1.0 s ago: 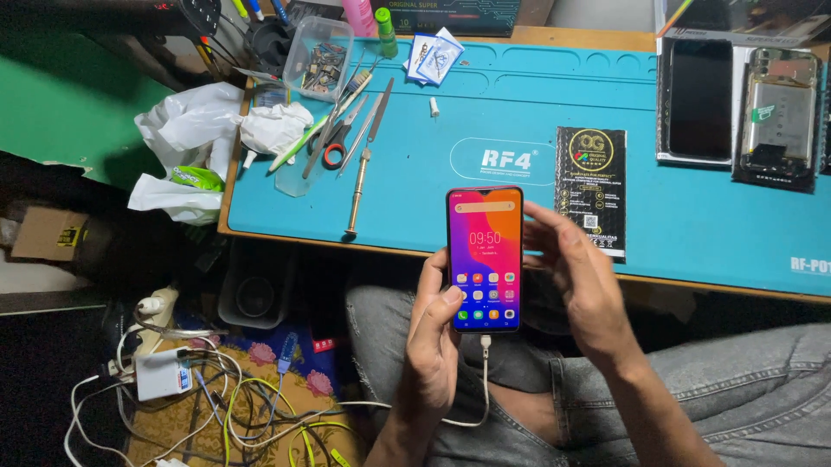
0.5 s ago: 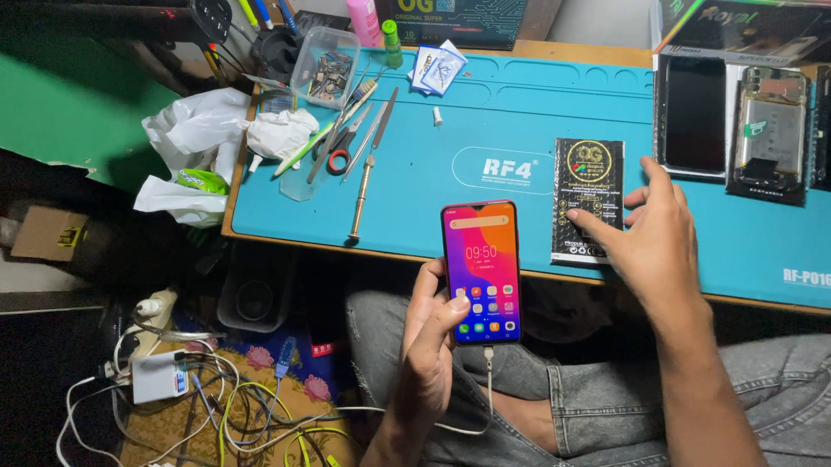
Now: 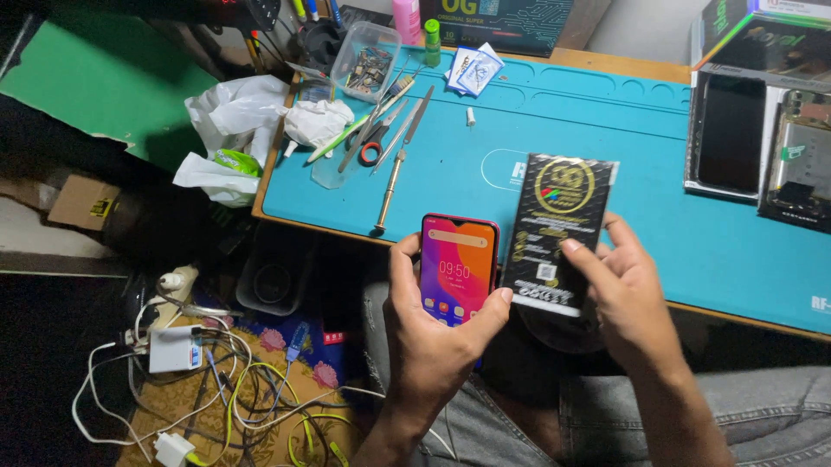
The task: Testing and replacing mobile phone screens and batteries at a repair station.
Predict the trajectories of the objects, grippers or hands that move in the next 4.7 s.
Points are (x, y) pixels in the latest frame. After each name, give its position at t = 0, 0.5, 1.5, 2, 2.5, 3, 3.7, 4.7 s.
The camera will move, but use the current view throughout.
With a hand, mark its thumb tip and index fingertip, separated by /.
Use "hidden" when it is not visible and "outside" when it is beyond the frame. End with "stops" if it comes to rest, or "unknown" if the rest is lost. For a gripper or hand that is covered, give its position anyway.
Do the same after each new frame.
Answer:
red-edged smartphone: (456, 272) (365, 303) (138, 333) (190, 363) (233, 351) (267, 359) (180, 438) outside
black screen protector packet: (561, 233) (420, 285) (175, 301) (204, 339) (257, 333) (284, 339) (202, 448) outside
white charging cable: (364, 392) (364, 392) (277, 454) (314, 436) outside (378, 456) (338, 435) (182, 462)
left hand: (501, 296)/(445, 240) (402, 314)/(353, 271) (119, 354)/(131, 338) (184, 379)/(191, 372) (222, 361)/(213, 348) (262, 368)/(260, 363) (186, 452)/(181, 447) outside
right hand: (573, 247)/(569, 212) (447, 297)/(414, 275) outside (334, 446)/(327, 458) outside outside outside/(340, 442) outside/(308, 465)

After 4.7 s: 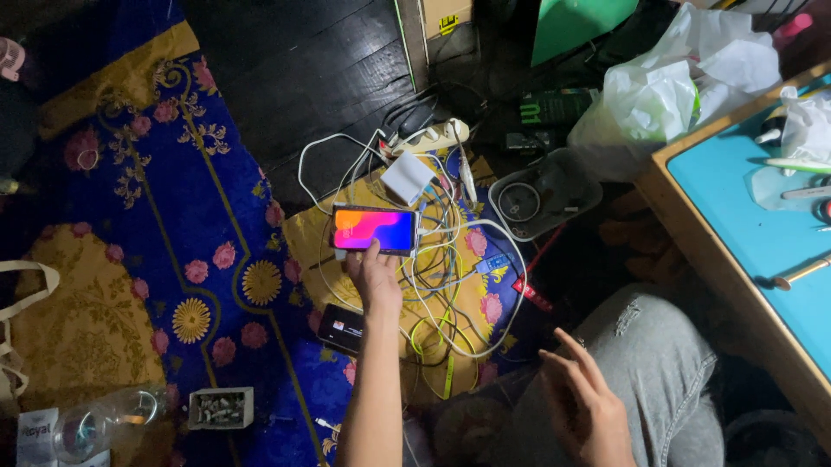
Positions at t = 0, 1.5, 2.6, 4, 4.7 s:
red-edged smartphone: (374, 230) (280, 275) (280, 260) stops
black screen protector packet: (373, 211) (282, 291) (288, 275) stops
left hand: (376, 245)/(360, 240) (285, 286)/(276, 286) (365, 255)/(330, 237) (653, 357)/(620, 309) (498, 283)/(484, 275)
right hand: (553, 392)/(542, 361) (570, 370)/(567, 347) (571, 365)/(568, 348) (670, 395)/(695, 361) (680, 392)/(705, 364)

